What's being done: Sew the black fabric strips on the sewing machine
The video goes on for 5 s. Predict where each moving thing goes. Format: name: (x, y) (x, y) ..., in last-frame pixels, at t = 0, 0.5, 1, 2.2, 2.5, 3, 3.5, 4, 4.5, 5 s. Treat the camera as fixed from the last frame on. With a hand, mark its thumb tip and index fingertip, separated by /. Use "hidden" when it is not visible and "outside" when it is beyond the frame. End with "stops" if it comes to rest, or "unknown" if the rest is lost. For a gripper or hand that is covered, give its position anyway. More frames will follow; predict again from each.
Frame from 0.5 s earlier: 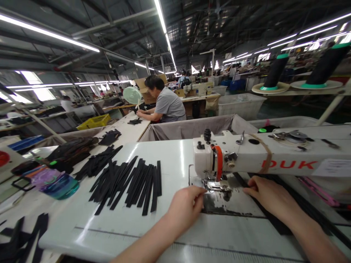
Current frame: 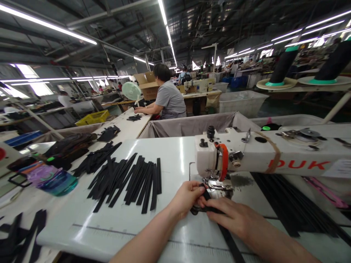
black fabric strip: (224, 230) (211, 226) (211, 221) (207, 195) (207, 187) (206, 184) (197, 178) (192, 201) (209, 213) (211, 212)
left hand: (210, 186)/(209, 190) (204, 192)/(208, 195) (203, 192)/(209, 196) (204, 192)/(208, 191) (205, 191)/(209, 191) (204, 190)/(208, 190) (198, 176)/(205, 176) (192, 184)/(195, 180) (205, 196)/(211, 196) (206, 193)/(211, 193)
right hand: (223, 214)/(205, 212) (223, 216)/(205, 207) (224, 215)/(206, 203) (222, 207)/(209, 205) (219, 198)/(208, 192) (219, 197)/(208, 191) (220, 198)/(209, 191) (218, 208)/(208, 203) (217, 216)/(209, 209) (218, 211)/(208, 206)

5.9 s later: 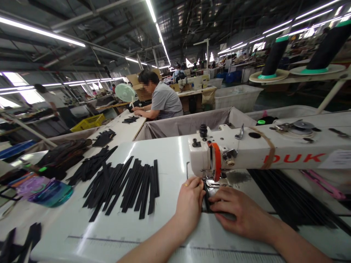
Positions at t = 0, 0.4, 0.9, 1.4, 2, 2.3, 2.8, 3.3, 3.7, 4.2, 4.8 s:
black fabric strip: (207, 196) (205, 187) (203, 183) (204, 182) (204, 182) (205, 183) (186, 168) (158, 176) stops
black fabric strip: hidden hidden hidden hidden hidden hidden (260, 178) (231, 226) (215, 218) (210, 214) (212, 214)
left hand: (203, 190)/(208, 190) (204, 192)/(208, 190) (203, 193)/(209, 190) (204, 193)/(209, 188) (203, 190)/(208, 192) (202, 191)/(209, 192) (189, 176)/(193, 176) (212, 192)/(209, 192) (197, 190)/(200, 185) (201, 189)/(206, 191) (202, 186)/(206, 191)
right hand: (218, 212)/(210, 213) (215, 200)/(206, 194) (215, 197)/(206, 189) (216, 197)/(207, 190) (216, 198)/(207, 191) (217, 198)/(208, 193) (261, 178)/(258, 178) (218, 205)/(213, 208) (223, 214)/(204, 203) (220, 207)/(203, 197) (221, 205)/(204, 198)

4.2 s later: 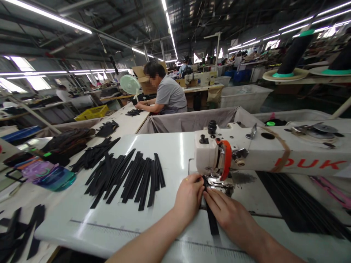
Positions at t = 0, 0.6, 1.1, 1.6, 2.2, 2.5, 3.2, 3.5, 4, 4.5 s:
black fabric strip: (211, 212) (212, 211) (209, 198) (207, 186) (206, 181) (207, 180) (207, 180) (207, 180) (178, 157) (211, 223)
left hand: (203, 186)/(207, 189) (204, 184)/(208, 189) (204, 185)/(210, 188) (204, 187)/(210, 187) (205, 187)/(210, 188) (205, 187)/(211, 190) (206, 186)/(209, 189) (204, 187)/(210, 188) (189, 161)/(192, 161) (204, 193)/(208, 190)
right hand: (221, 206)/(204, 194) (223, 204)/(206, 195) (223, 208)/(211, 207) (221, 200)/(210, 196) (219, 195)/(209, 187) (219, 196)/(209, 188) (219, 195)/(209, 188) (219, 195)/(209, 188) (221, 196)/(210, 189) (213, 213)/(206, 200)

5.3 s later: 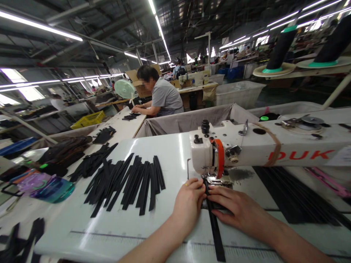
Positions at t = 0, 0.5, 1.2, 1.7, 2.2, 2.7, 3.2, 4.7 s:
black fabric strip: (213, 220) (215, 220) (210, 199) (207, 189) (205, 181) (205, 181) (205, 182) (163, 178)
left hand: (207, 192)/(210, 195) (207, 192)/(212, 195) (205, 190)/(212, 191) (205, 190)/(211, 191) (204, 189)/(208, 194) (204, 188)/(208, 194) (204, 190)/(209, 194) (195, 183)/(197, 176)
right hand: (215, 209)/(207, 199) (215, 205)/(206, 198) (220, 217)/(214, 219) (217, 201)/(205, 193) (215, 198)/(206, 190) (215, 198)/(205, 189) (215, 200)/(206, 191) (219, 208)/(206, 202)

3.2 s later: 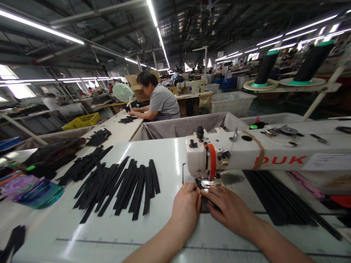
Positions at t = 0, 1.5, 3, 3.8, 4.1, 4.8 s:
black fabric strip: (200, 186) (158, 181) stops
black fabric strip: hidden (203, 210) (203, 204) (200, 185) stops
left hand: (198, 193)/(202, 197) (190, 186)/(192, 180) (197, 187)/(202, 193) stops
right hand: (208, 203)/(200, 194) (212, 210)/(199, 205) (214, 204)/(202, 206) (212, 194)/(202, 189) stops

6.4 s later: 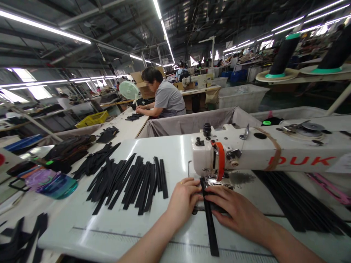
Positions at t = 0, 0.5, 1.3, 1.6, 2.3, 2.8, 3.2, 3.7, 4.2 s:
black fabric strip: (210, 217) (211, 222) (214, 220) (211, 210) (208, 192) (207, 185) (206, 184) (206, 184) (208, 186)
left hand: (202, 194)/(207, 196) (207, 200)/(211, 204) (207, 197)/(211, 199) (207, 197)/(210, 194) (206, 197)/(210, 197) (205, 194)/(209, 197) stops
right hand: (215, 209)/(205, 199) (217, 213)/(207, 205) (216, 206)/(207, 200) (219, 211)/(212, 213) (217, 202)/(208, 197) (215, 200)/(207, 192) (216, 200)/(208, 192) (216, 200)/(207, 191) (216, 201)/(207, 194)

